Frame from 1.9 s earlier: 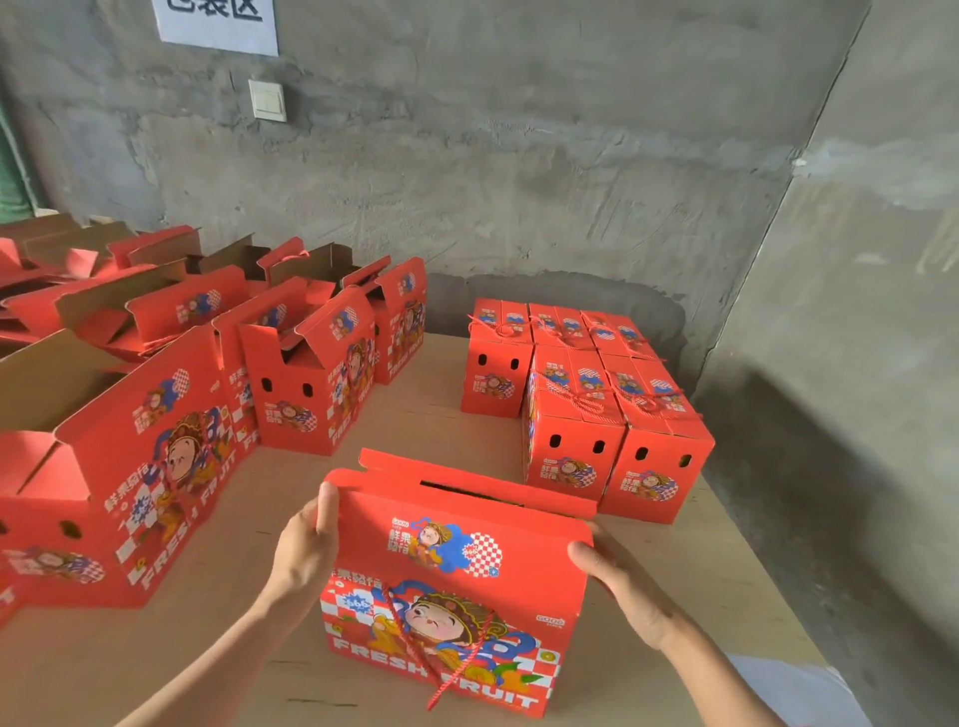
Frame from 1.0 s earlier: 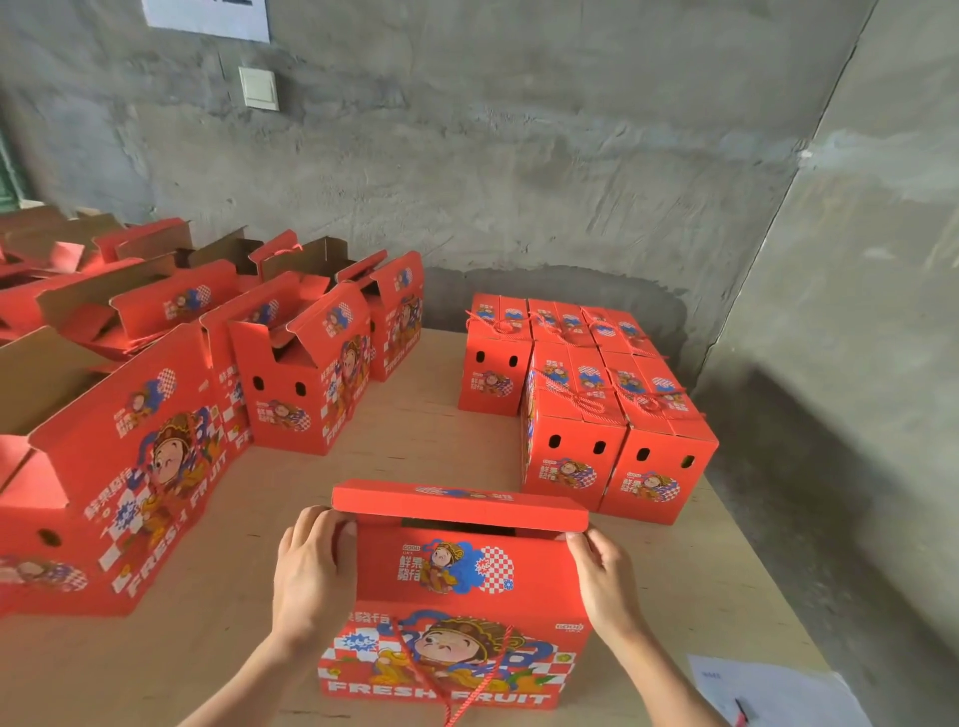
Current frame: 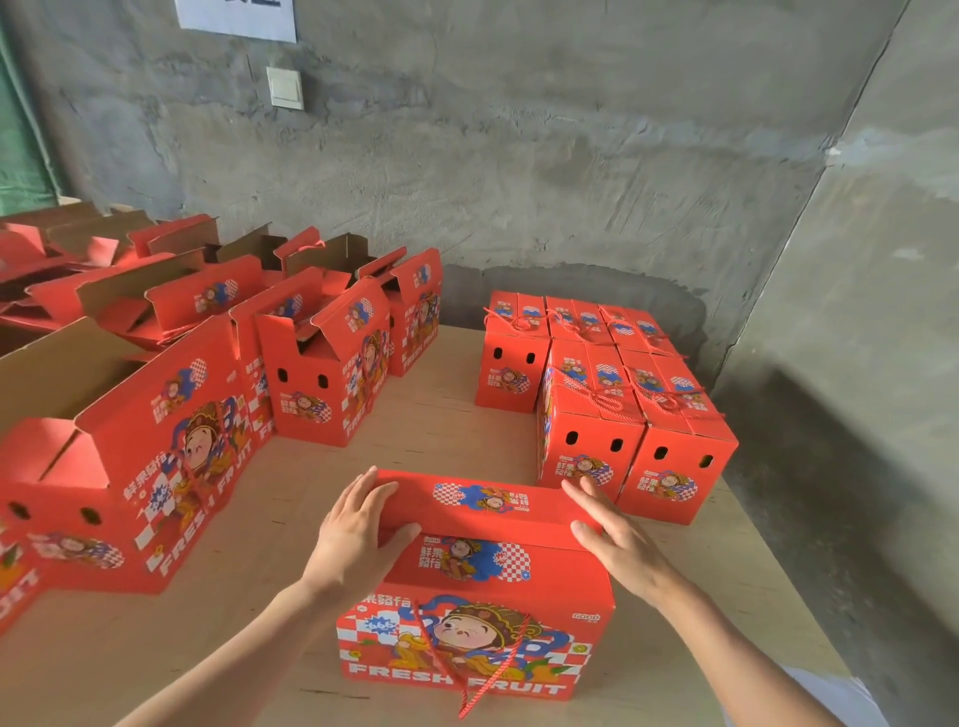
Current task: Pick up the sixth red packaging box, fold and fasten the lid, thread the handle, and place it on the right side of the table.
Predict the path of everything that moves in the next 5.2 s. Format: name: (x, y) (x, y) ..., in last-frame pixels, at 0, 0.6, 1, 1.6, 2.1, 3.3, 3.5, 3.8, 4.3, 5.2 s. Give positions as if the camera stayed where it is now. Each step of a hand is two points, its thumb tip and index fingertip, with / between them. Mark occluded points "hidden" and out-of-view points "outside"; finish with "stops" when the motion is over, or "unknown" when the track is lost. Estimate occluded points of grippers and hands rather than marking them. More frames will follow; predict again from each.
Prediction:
red fruit gift box with rope handles: (472, 588) (471, 588) (470, 587) (471, 592) (473, 574) (484, 594) (487, 596) (487, 549) (466, 523) (475, 482)
left hand: (419, 518)/(394, 473) (423, 511)/(425, 461) (422, 514)/(434, 465) (427, 501)/(431, 461) (456, 517)/(450, 471) (477, 412)/(456, 461) (422, 437)/(424, 465) (429, 498)/(431, 481) (427, 476)/(396, 436) (426, 493)/(434, 467)
right hand: (566, 522)/(557, 481) (568, 521)/(554, 490) (568, 522)/(554, 493) (566, 521)/(542, 498) (552, 576)/(555, 531) (471, 445)/(447, 449) (492, 415)/(478, 427) (479, 343)/(472, 358) (468, 333)/(459, 342) (458, 544)/(469, 491)

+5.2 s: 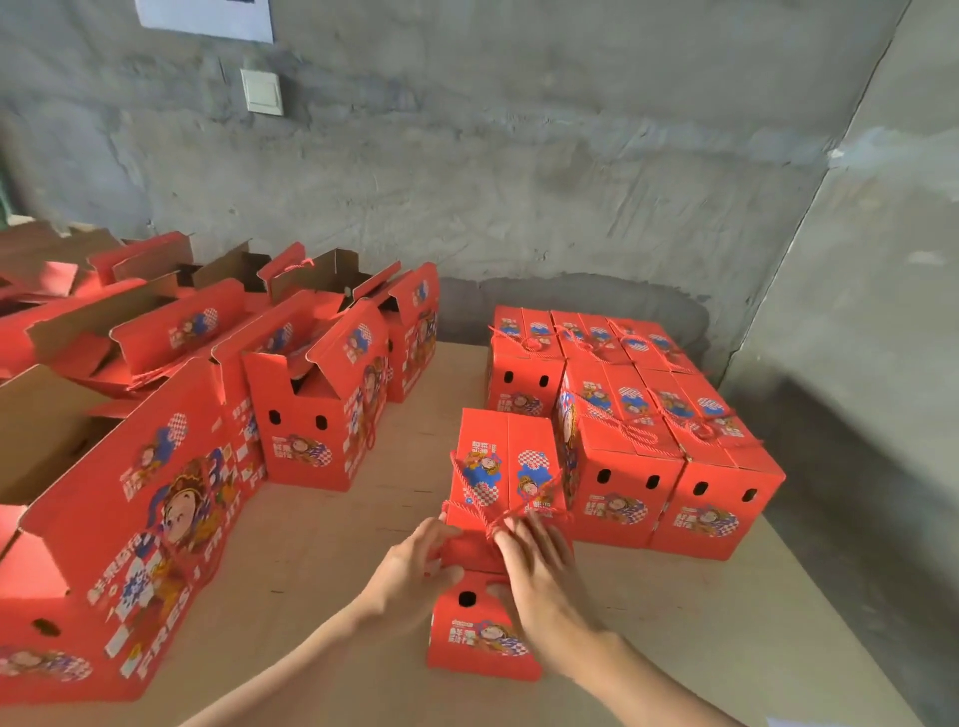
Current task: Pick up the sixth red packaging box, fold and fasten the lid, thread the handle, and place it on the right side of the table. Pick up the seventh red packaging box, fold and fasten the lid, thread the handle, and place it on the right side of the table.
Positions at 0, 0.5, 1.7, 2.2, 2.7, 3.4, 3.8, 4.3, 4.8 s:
red fruit gift box with rope handles: (502, 537) (528, 447) (531, 438) stops
red fruit gift box with rope handles: (319, 397) (319, 397) (319, 405) (341, 467) (375, 560) (443, 634) (438, 632) (437, 644) (443, 638)
left hand: (456, 567)/(464, 534) (488, 494)/(497, 444) (160, 502)/(202, 442) unknown
right hand: (496, 624)/(503, 558) (517, 501)/(512, 448) (299, 457)/(319, 442) unknown

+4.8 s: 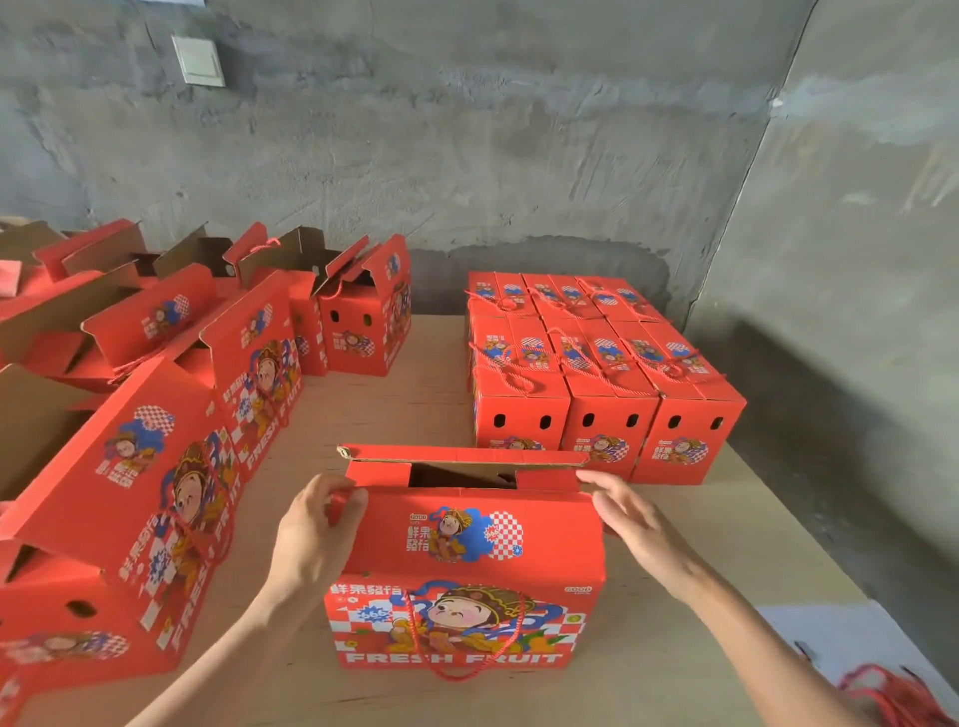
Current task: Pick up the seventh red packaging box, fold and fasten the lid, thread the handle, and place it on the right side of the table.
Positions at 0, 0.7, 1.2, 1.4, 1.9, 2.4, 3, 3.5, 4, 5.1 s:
red fruit gift box with rope handles: (465, 567) (461, 564) (464, 569) (461, 568) (458, 567) (458, 563) (476, 582) (485, 609) (483, 602) (648, 287)
left hand: (356, 484)/(356, 483) (357, 503)/(354, 514) (447, 486)/(426, 456) (449, 505)/(443, 456) (434, 496)/(443, 453) (430, 486)/(441, 445) (410, 526)/(410, 542) (409, 478)/(417, 446) (419, 518)/(421, 502) (658, 306)/(647, 244)
right hand: (584, 495)/(565, 480) (561, 499)/(564, 516) (539, 519)/(561, 475) (531, 498)/(526, 465) (532, 503)/(510, 473) (537, 494)/(512, 473) (539, 571)/(549, 530) (532, 511)/(532, 512) (472, 428)/(466, 431) (668, 99)/(676, 101)

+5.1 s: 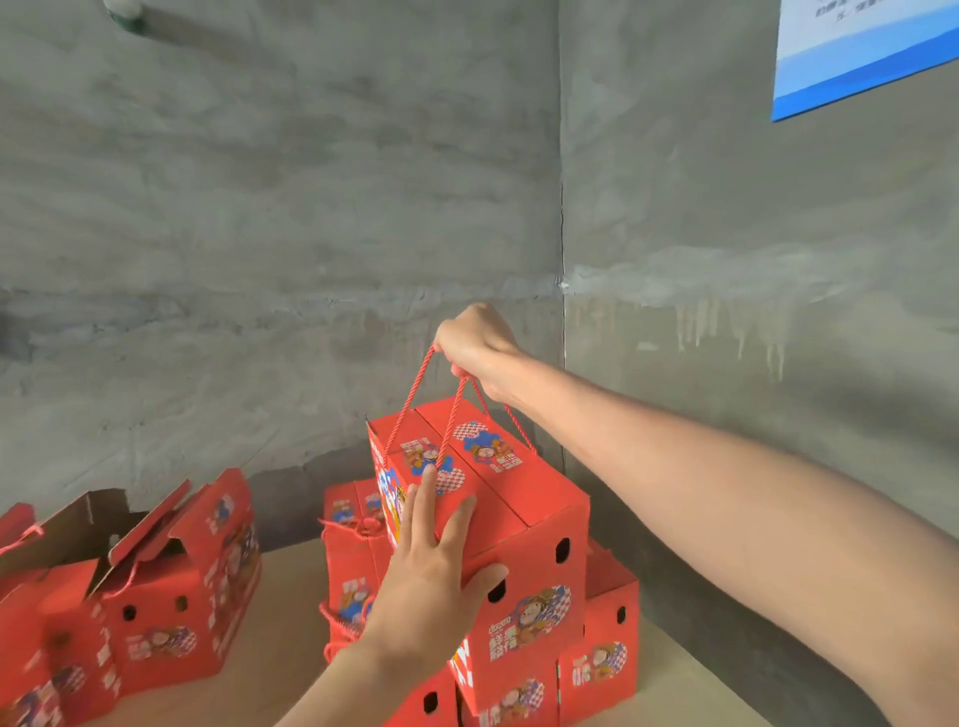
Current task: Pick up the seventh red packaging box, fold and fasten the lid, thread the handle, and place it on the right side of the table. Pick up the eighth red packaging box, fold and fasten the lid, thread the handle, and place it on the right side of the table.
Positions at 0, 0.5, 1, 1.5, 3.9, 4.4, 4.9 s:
red fruit gift box with rope handles: (482, 532) (504, 480) (492, 461) (484, 456) stops
left hand: (500, 553)/(471, 479) (488, 512)/(489, 469) (458, 588)/(438, 552) (422, 594)/(409, 566) unknown
right hand: (445, 343)/(450, 349) (483, 452)/(497, 438) (470, 468)/(486, 421) (418, 572)/(402, 553) unknown

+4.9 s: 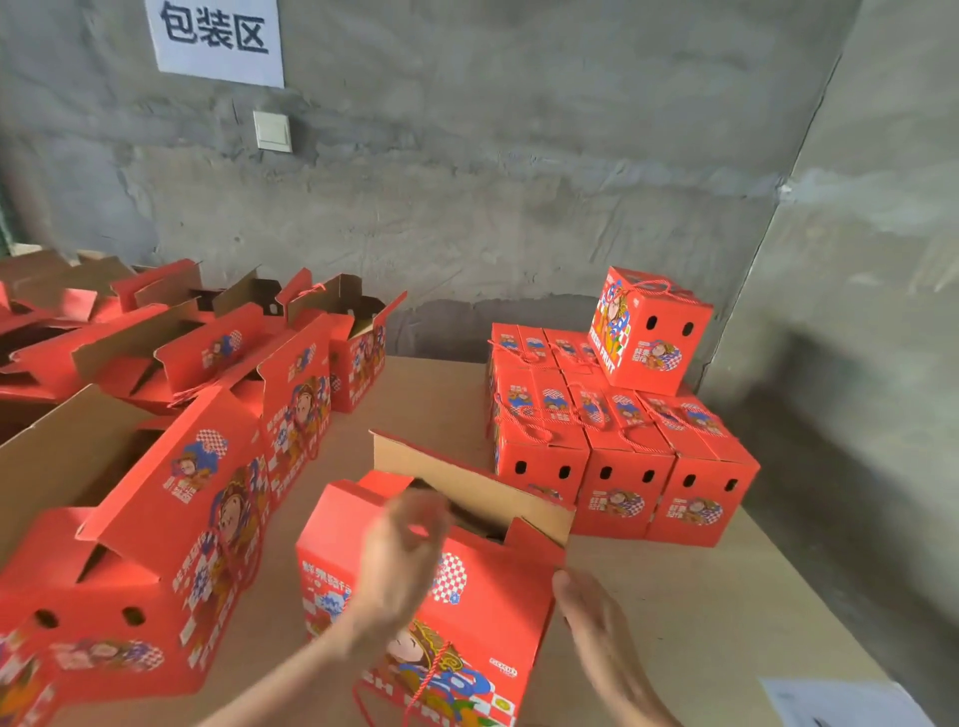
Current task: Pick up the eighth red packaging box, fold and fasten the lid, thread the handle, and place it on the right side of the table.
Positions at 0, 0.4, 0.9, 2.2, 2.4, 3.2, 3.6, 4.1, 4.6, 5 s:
red fruit gift box with rope handles: hidden (428, 601) (429, 638) (436, 649) (439, 655) (438, 665) stops

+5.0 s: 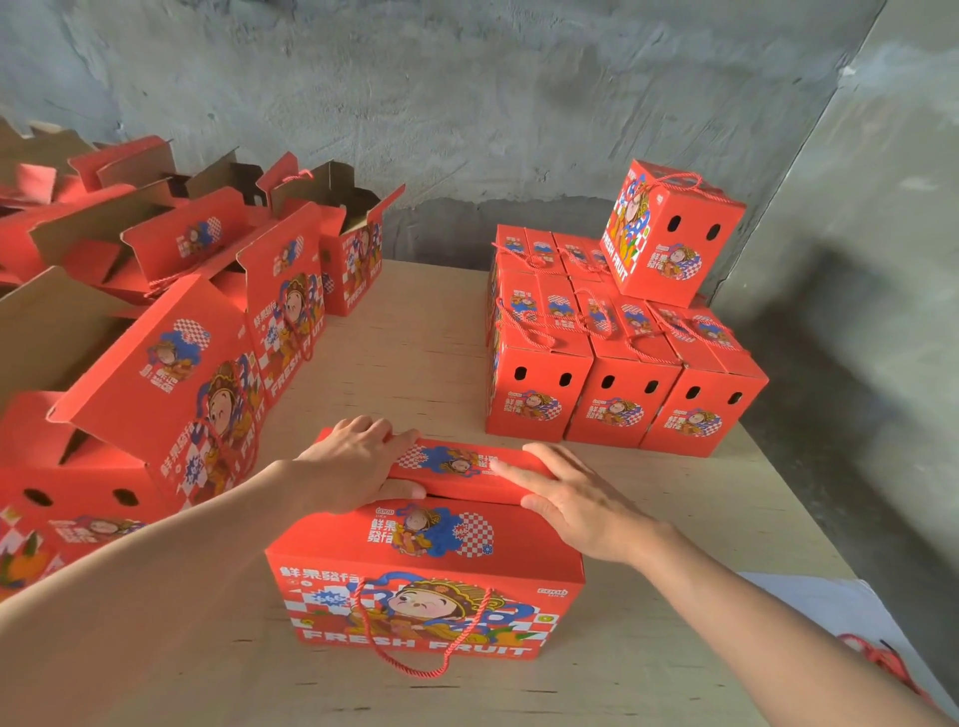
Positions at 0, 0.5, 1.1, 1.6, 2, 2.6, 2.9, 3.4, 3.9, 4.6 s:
red fruit gift box with rope handles: (427, 552) (431, 552) (432, 543) (465, 552) (469, 555) (482, 582) (468, 547) (437, 448) (423, 410) (435, 355)
left hand: (428, 487)/(423, 419) (424, 473)/(426, 418) (458, 539)/(447, 511) (403, 465)/(384, 480) (381, 516)/(394, 546) (398, 428)/(407, 444) (417, 497)/(408, 457) (394, 387)/(381, 348) (394, 445)/(393, 406) (398, 404)/(400, 383)
right hand: (520, 494)/(493, 451) (465, 514)/(448, 468) (507, 498)/(505, 448) (522, 561)/(541, 574) (513, 483)/(507, 477) (476, 397)/(454, 407) (443, 346)/(429, 358) (430, 235)/(422, 238) (441, 299)/(431, 309) (446, 388)/(414, 340)

